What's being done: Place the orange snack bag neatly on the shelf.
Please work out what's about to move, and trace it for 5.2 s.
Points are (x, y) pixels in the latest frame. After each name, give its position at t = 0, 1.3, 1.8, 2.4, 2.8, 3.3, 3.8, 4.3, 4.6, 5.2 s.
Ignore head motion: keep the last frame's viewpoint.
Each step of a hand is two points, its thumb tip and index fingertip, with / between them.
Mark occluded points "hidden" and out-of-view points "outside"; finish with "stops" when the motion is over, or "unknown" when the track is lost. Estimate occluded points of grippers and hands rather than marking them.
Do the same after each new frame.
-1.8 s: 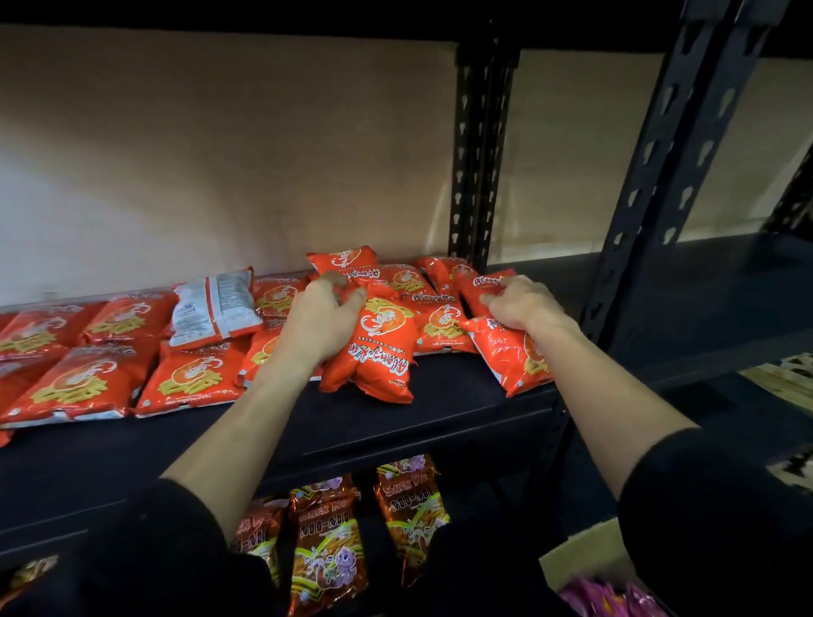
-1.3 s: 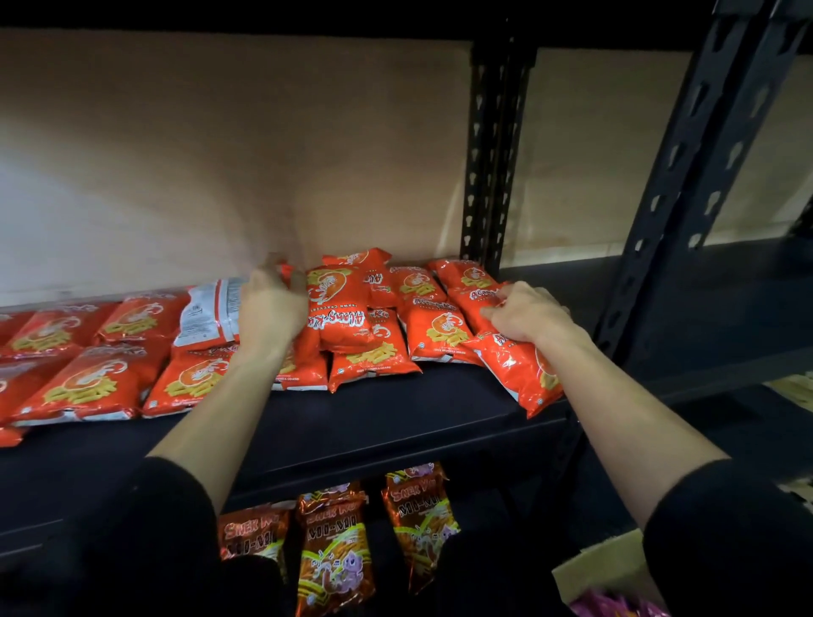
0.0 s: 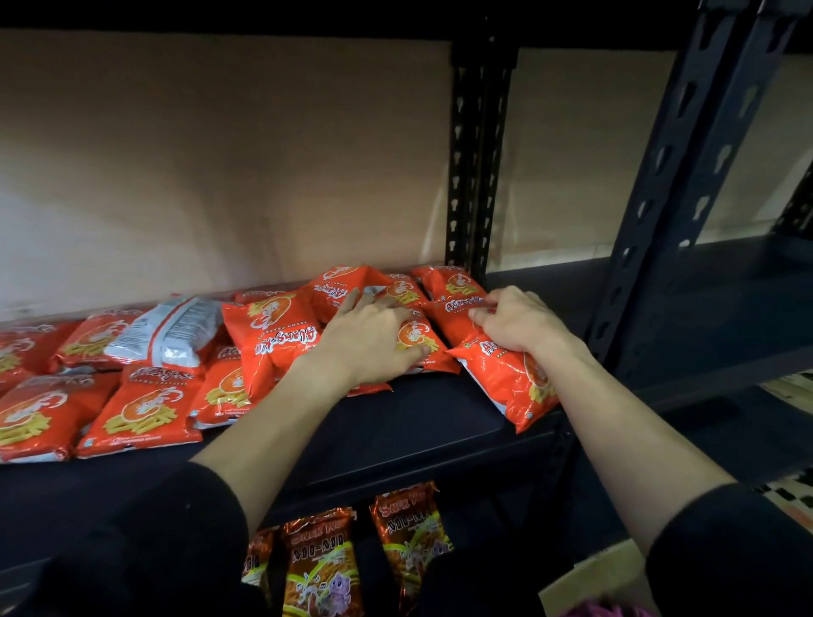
orange snack bag: (346, 286) (346, 286) (346, 286) (346, 286) (338, 290) (328, 295) (359, 258) (410, 324) (399, 352) (444, 392)
orange snack bag: (511, 379) (521, 384) (506, 389) (507, 393) (513, 390) (535, 376) stops
orange snack bag: (460, 318) (480, 314) (481, 326) (487, 327) (472, 313) stops
left hand: (428, 343)/(411, 311) (484, 329)/(471, 296) (473, 313)/(469, 288) (479, 317)/(469, 300) (401, 298)/(397, 281) (265, 323)/(257, 311) (278, 331)/(263, 314) (386, 313)/(376, 324) (395, 333)/(366, 319) (403, 319)/(411, 312)
right hand: (467, 306)/(486, 299) (488, 360)/(511, 354) (485, 366)/(496, 318) (484, 365)/(502, 324) (471, 325)/(486, 312) (338, 273)/(375, 285) (378, 265)/(413, 240) (429, 326)/(451, 302) (437, 356)/(439, 341) (457, 365)/(448, 322)

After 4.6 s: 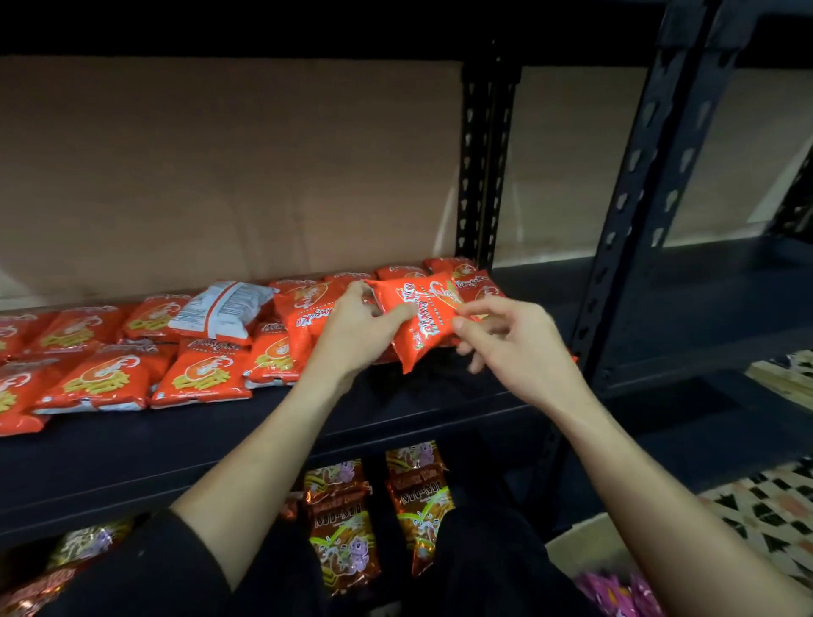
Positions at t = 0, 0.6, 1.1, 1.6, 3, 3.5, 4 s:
orange snack bag: (422, 315) (456, 353) (433, 361) (437, 363) (456, 377) (467, 367) (470, 370)
orange snack bag: (533, 340) (533, 340) (533, 340) (533, 340) (533, 340) (504, 337) (501, 339)
left hand: (416, 305)/(391, 295) (421, 298)/(427, 294) (427, 322)/(426, 299) (440, 316)/(442, 294) (448, 338)/(442, 337) (466, 371)/(451, 323) (481, 388)/(453, 328)
right hand: (452, 322)/(453, 312) (468, 334)/(460, 300) (432, 356)/(439, 326) (426, 369)/(438, 329) (459, 330)/(456, 313) (493, 331)/(498, 318) (489, 328)/(496, 309)

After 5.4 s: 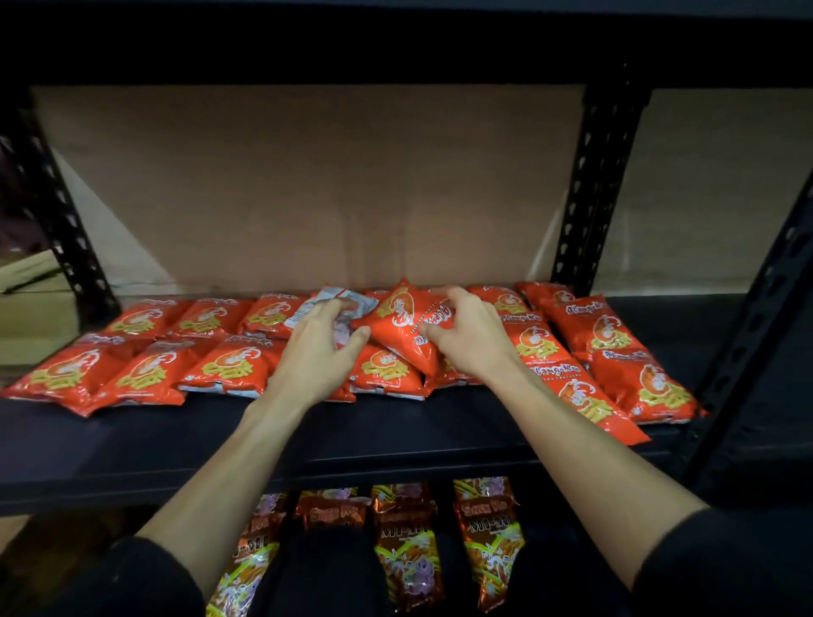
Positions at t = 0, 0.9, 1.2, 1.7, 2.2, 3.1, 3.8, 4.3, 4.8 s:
orange snack bag: (406, 324) (474, 380) (474, 415) (464, 412) (465, 407) (469, 410) (487, 414) (483, 420) (483, 420)
orange snack bag: (333, 309) (333, 309) (333, 309) (333, 309) (333, 309) (333, 309) (342, 307) (352, 326) (362, 401)
left hand: (366, 327)/(354, 308) (484, 398)/(458, 403) (438, 350)/(421, 370) (474, 358)/(473, 332) (469, 349)/(468, 326) (434, 340)/(437, 327) (344, 332)/(322, 302) (316, 324)/(330, 331) (363, 370)/(363, 359)
right hand: (422, 326)/(435, 289) (470, 359)/(481, 332) (464, 387)/(479, 356) (444, 402)/(478, 360) (459, 400)/(481, 363) (450, 393)/(480, 357) (458, 353)/(483, 349) (441, 323)/(450, 317) (390, 359)/(382, 348)

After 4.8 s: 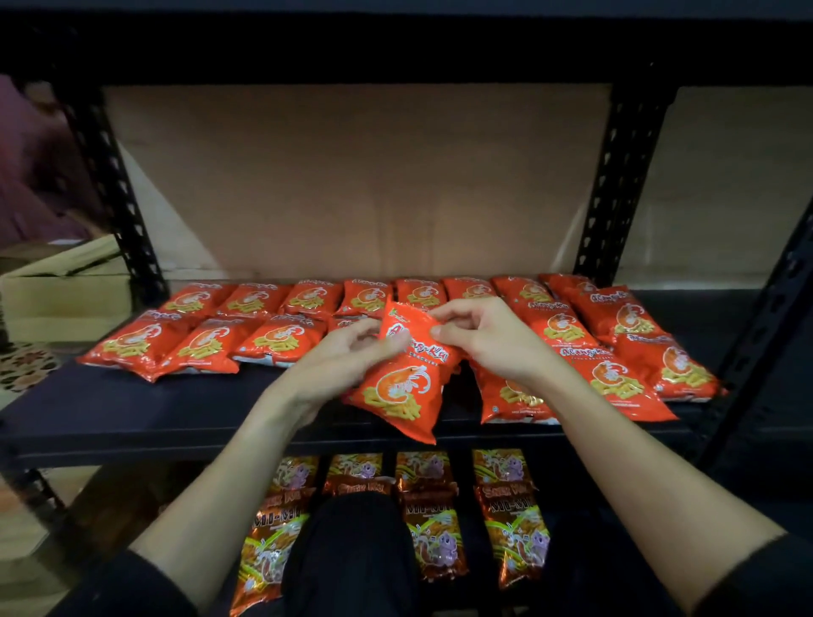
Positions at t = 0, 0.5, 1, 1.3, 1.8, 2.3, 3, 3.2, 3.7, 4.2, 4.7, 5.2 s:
orange snack bag: (616, 385) (616, 385) (616, 385) (616, 385) (616, 385) (616, 385) (594, 389) (578, 384) (582, 381) (591, 379) stops
orange snack bag: (406, 369) (373, 387) (423, 387) (437, 387) (451, 387) (453, 385) (442, 386) (438, 385) (444, 385) (435, 377) stops
left hand: (412, 338)/(406, 332) (388, 359)/(356, 338) (434, 358)/(408, 339) (442, 360)/(413, 343) (458, 358)/(446, 348) (465, 362)/(449, 342) (457, 334)/(439, 321) (452, 333)/(427, 321) (468, 329)/(451, 322) (705, 432)/(701, 424) outside outside
right hand: (431, 333)/(423, 323) (428, 347)/(420, 332) (476, 322)/(464, 314) (479, 339)/(479, 337) (498, 343)/(499, 332) (500, 364)/(501, 348) (573, 350)/(578, 347) (566, 355)/(569, 349) (581, 352)/(581, 345) (762, 478)/(752, 467) outside outside

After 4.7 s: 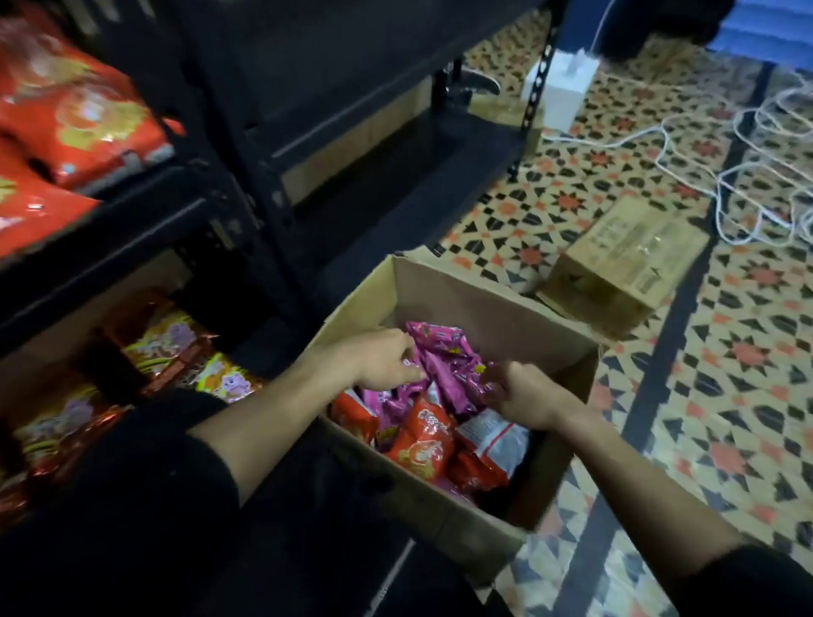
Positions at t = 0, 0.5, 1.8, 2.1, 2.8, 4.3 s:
orange snack bag: (423, 439) (428, 446) (372, 425) (372, 422) (354, 368) outside
orange snack bag: (353, 415) (353, 415) hidden hidden (365, 305) outside
orange snack bag: (495, 441) (504, 405) (510, 391) (497, 396) (450, 329) outside
orange snack bag: (473, 471) (473, 471) (451, 371) (451, 364) (404, 274) outside
left hand: (422, 373)/(405, 364) (440, 404)/(421, 385) (389, 401)/(360, 404) (386, 400)/(363, 396) (359, 347)/(342, 329) outside
right hand: (482, 399)/(488, 396) (477, 372)/(491, 372) (468, 351)/(469, 350) (468, 350)/(469, 350) (422, 259)/(423, 258) outside

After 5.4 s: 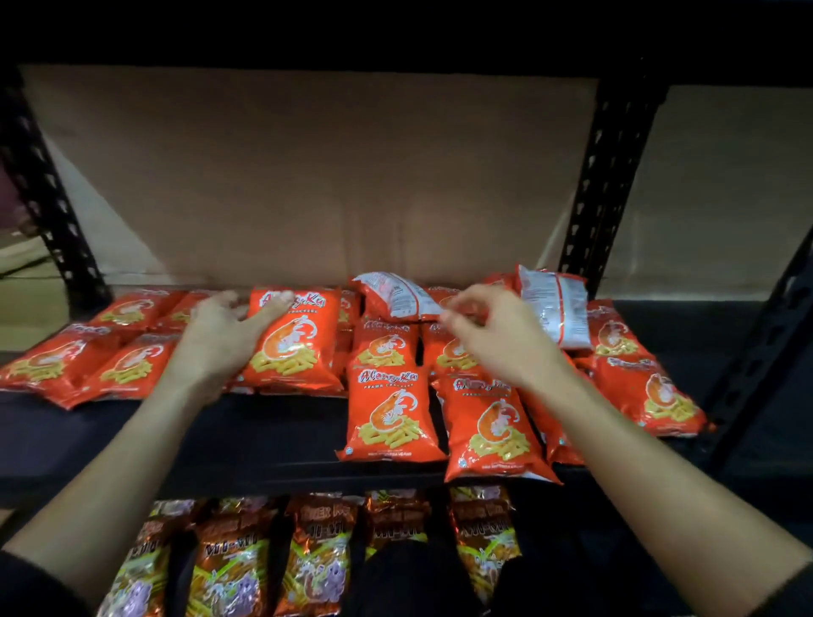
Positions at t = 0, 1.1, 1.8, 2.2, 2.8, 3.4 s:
orange snack bag: (292, 338) (296, 436) (312, 437) (308, 443) (295, 442) (295, 442)
orange snack bag: (398, 296) (398, 296) (398, 296) (398, 296) (398, 296) (418, 300)
left hand: (294, 293)/(278, 304) (318, 395)/(312, 395) (327, 417)/(324, 374) (346, 398)/(333, 367) (427, 382)/(415, 361) (425, 322)/(408, 292)
right hand: (440, 315)/(448, 313) (376, 414)/(374, 378) (371, 425)/(371, 384) (417, 379)/(417, 354) (480, 387)/(481, 374) (525, 322)/(555, 284)

